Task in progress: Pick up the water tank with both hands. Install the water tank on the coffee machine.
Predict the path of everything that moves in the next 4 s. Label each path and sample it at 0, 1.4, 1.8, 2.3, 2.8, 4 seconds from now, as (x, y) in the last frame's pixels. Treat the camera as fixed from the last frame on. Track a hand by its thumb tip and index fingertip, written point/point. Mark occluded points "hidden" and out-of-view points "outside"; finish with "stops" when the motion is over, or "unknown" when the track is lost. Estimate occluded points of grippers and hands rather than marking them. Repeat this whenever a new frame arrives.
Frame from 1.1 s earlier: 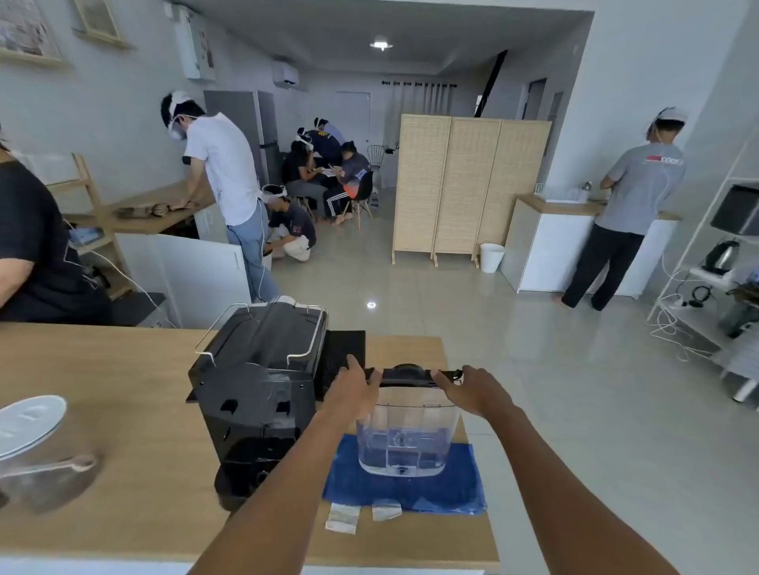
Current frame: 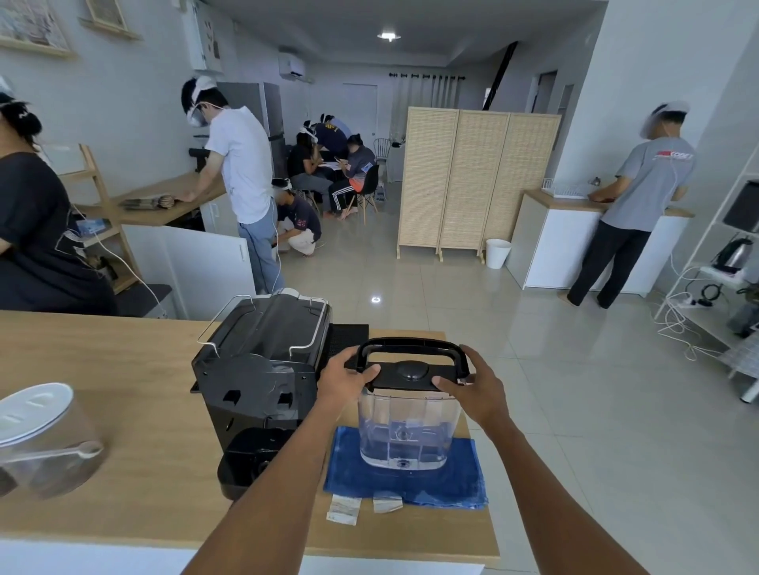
left hand: (380, 369)/(369, 353) (376, 373)/(375, 335) (371, 369)/(370, 335) (385, 390)/(370, 332) (385, 377)/(370, 339) (389, 387)/(384, 354)

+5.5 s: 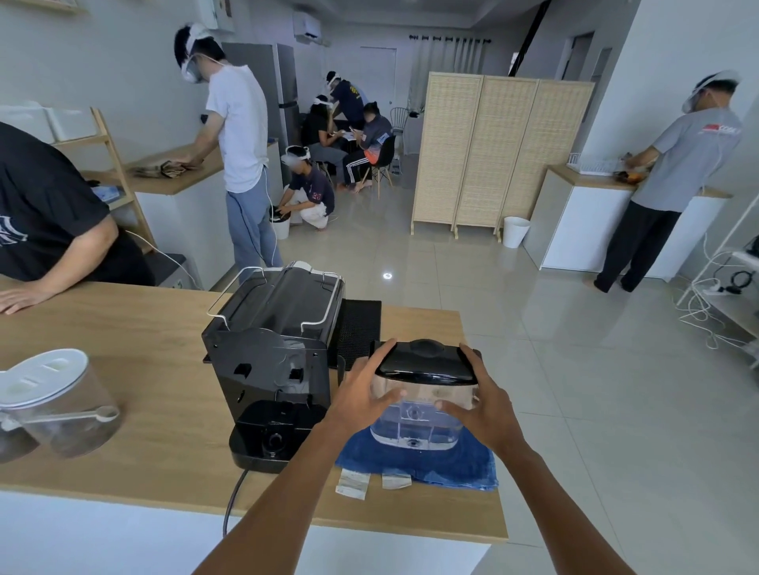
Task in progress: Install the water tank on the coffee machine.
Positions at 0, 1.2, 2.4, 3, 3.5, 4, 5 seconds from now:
clear water tank with black lid: (421, 397) (418, 406) (242, 399) (233, 389) (238, 395) (240, 403) (239, 403)
left hand: (412, 385)/(395, 336) (385, 397)/(378, 325) (222, 377)/(202, 303) (214, 365)/(189, 304) (218, 377)/(195, 315) (220, 389)/(203, 331) (214, 387)/(184, 335)
right hand: (434, 403)/(461, 346) (442, 403)/(466, 336) (270, 382)/(304, 313) (260, 374)/(297, 305) (265, 382)/(298, 316) (267, 396)/(304, 331) (262, 397)/(313, 338)

